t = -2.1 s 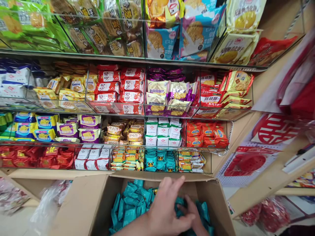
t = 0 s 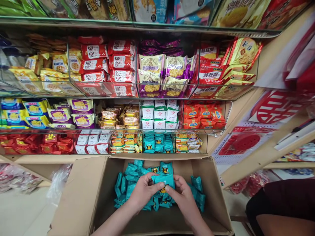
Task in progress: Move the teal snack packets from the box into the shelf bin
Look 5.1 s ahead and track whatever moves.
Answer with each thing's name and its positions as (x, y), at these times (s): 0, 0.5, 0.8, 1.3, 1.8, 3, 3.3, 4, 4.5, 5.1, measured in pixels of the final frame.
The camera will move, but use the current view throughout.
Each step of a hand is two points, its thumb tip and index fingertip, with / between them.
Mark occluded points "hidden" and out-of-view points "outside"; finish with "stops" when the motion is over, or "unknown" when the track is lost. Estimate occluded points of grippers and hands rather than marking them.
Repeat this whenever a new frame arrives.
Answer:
teal snack packet: (163, 183) (172, 156) (163, 144) hidden hidden hidden hidden hidden hidden hidden
teal snack packet: hidden hidden hidden hidden hidden (176, 184) (178, 176) (167, 185) (161, 183) (160, 176)
left hand: (165, 183)/(163, 180) (142, 157)/(144, 155) (125, 147)/(122, 153) (123, 148)/(121, 154) (123, 148)/(121, 154) (123, 149)/(121, 155) (122, 148)/(122, 151) (164, 183)/(164, 174) (156, 169)/(155, 175) (156, 163)/(164, 168)
right hand: (168, 186)/(168, 179) (176, 160)/(177, 153) (165, 142)/(165, 139) unknown

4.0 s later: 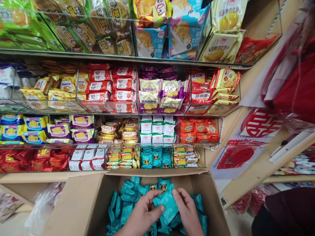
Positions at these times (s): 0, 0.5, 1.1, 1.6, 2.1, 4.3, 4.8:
teal snack packet: (167, 206) (161, 204) (160, 196) (162, 197) (164, 203) hidden hidden
left hand: (164, 204)/(163, 194) (155, 187)/(154, 195) (155, 181)/(163, 187) (161, 194)/(159, 180) (166, 203)/(165, 190) unknown
right hand: (174, 192)/(174, 199) (171, 188)/(170, 199) (168, 206)/(165, 205) (166, 207)/(165, 201) (169, 209)/(169, 200) (206, 211)/(200, 209) (204, 211)/(198, 213)

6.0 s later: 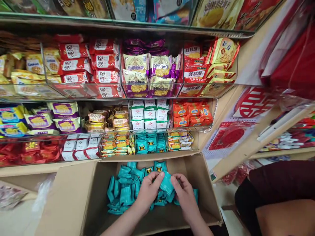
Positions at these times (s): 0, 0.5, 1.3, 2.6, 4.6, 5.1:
teal snack packet: (166, 183) (162, 187) (158, 188) (150, 158) hidden hidden
left hand: (165, 171)/(165, 180) (154, 173)/(163, 181) (159, 187)/(156, 170) (148, 158)/(147, 156) unknown
right hand: (171, 178)/(172, 180) (168, 186)/(167, 187) (173, 172)/(174, 164) (215, 163)/(221, 159) (198, 174)/(196, 173) (196, 177)/(196, 173)

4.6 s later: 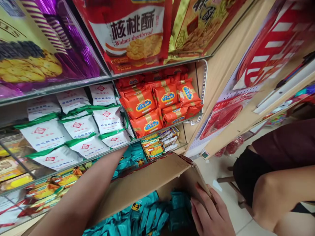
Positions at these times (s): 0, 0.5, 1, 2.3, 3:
right hand: (194, 204)/(190, 199) (192, 204)/(191, 197) (192, 210)/(191, 200) unknown

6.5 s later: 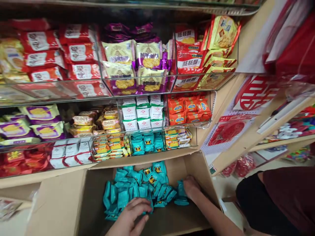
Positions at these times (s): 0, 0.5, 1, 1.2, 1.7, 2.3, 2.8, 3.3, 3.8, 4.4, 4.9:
teal snack packet: (182, 188) (167, 182) (155, 186) (159, 193) (157, 192) (153, 197) (152, 197) (160, 184) (153, 171) (156, 148) (162, 144)
left hand: (147, 217)/(154, 214) (156, 191)/(156, 181) (151, 180)/(154, 178) (158, 186)/(156, 182) (148, 177)/(153, 187) (144, 181)/(144, 193) (149, 178)/(156, 177) (154, 188)/(151, 171) (156, 176)/(153, 169) (158, 155)/(155, 152) (173, 199)/(182, 182)
right hand: (186, 184)/(183, 186) (173, 185)/(173, 191) unknown

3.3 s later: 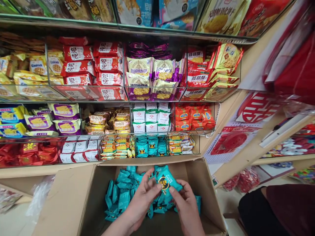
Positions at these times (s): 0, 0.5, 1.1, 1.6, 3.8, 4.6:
teal snack packet: (166, 182) (160, 169) (164, 148) (170, 145) hidden hidden
teal snack packet: hidden hidden hidden hidden (187, 188) (169, 196)
left hand: (161, 184)/(158, 170) (163, 174)/(159, 168) (165, 155)/(162, 152) (179, 195)/(188, 181) unknown
right hand: (170, 187)/(172, 181) (181, 193)/(180, 193) (187, 203)/(186, 198) (178, 196)/(176, 189) (194, 197)/(190, 187) (173, 189)/(172, 188)

